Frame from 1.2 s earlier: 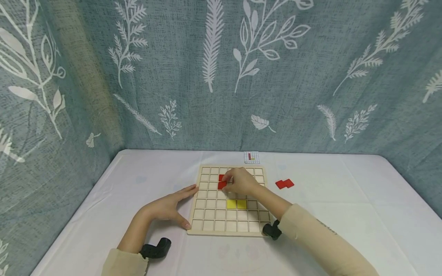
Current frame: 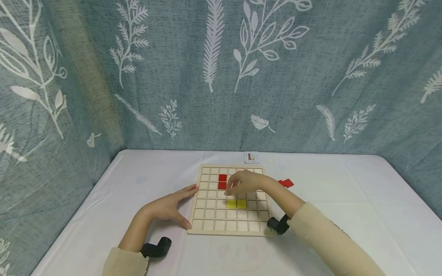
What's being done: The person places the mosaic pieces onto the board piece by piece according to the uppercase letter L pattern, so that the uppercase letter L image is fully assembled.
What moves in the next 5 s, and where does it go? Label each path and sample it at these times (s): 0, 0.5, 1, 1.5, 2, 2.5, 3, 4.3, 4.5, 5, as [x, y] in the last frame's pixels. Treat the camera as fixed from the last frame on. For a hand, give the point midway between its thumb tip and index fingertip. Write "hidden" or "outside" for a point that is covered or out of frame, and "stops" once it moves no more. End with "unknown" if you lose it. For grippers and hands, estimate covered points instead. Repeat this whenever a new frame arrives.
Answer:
right hand: [219, 191] [233, 194] [247, 197] [257, 195] [263, 197] [269, 194] [278, 185] [278, 183] [279, 184] [281, 189]

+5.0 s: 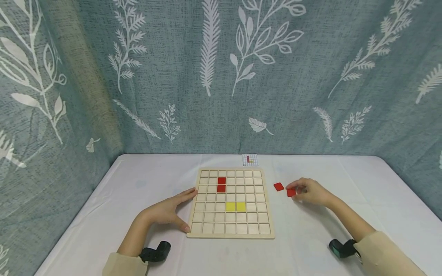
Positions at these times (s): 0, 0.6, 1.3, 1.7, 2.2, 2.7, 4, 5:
red square tile: [291, 192] [292, 192] [292, 193] [293, 193] [295, 198] [297, 201] [260, 193] [240, 193]
right hand: [279, 191] [281, 192] [282, 193] [282, 193] [285, 198] [286, 200] [251, 193] [232, 193]

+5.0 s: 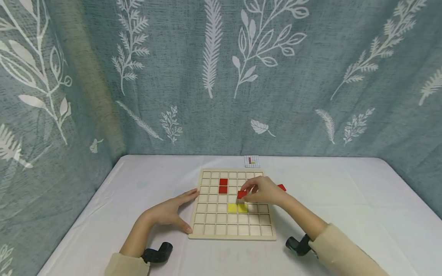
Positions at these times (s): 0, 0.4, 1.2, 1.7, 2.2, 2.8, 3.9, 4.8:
red square tile: [242, 195] [233, 194] [224, 198] stops
right hand: [234, 194] [224, 194] [215, 197] [213, 198] [213, 198] [224, 205] [259, 203] [271, 194]

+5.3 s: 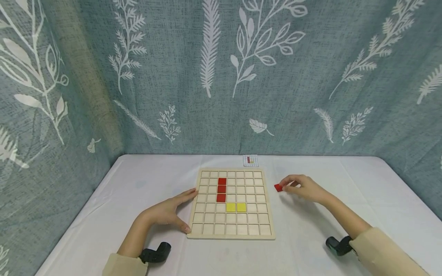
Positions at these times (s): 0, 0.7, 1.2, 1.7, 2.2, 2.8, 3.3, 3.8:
red square tile: [278, 187] [279, 187] [279, 189] [279, 189] [280, 191] [281, 190] [272, 191] [247, 198]
right hand: [271, 185] [270, 182] [269, 188] [269, 189] [270, 190] [270, 189] [261, 192] [237, 198]

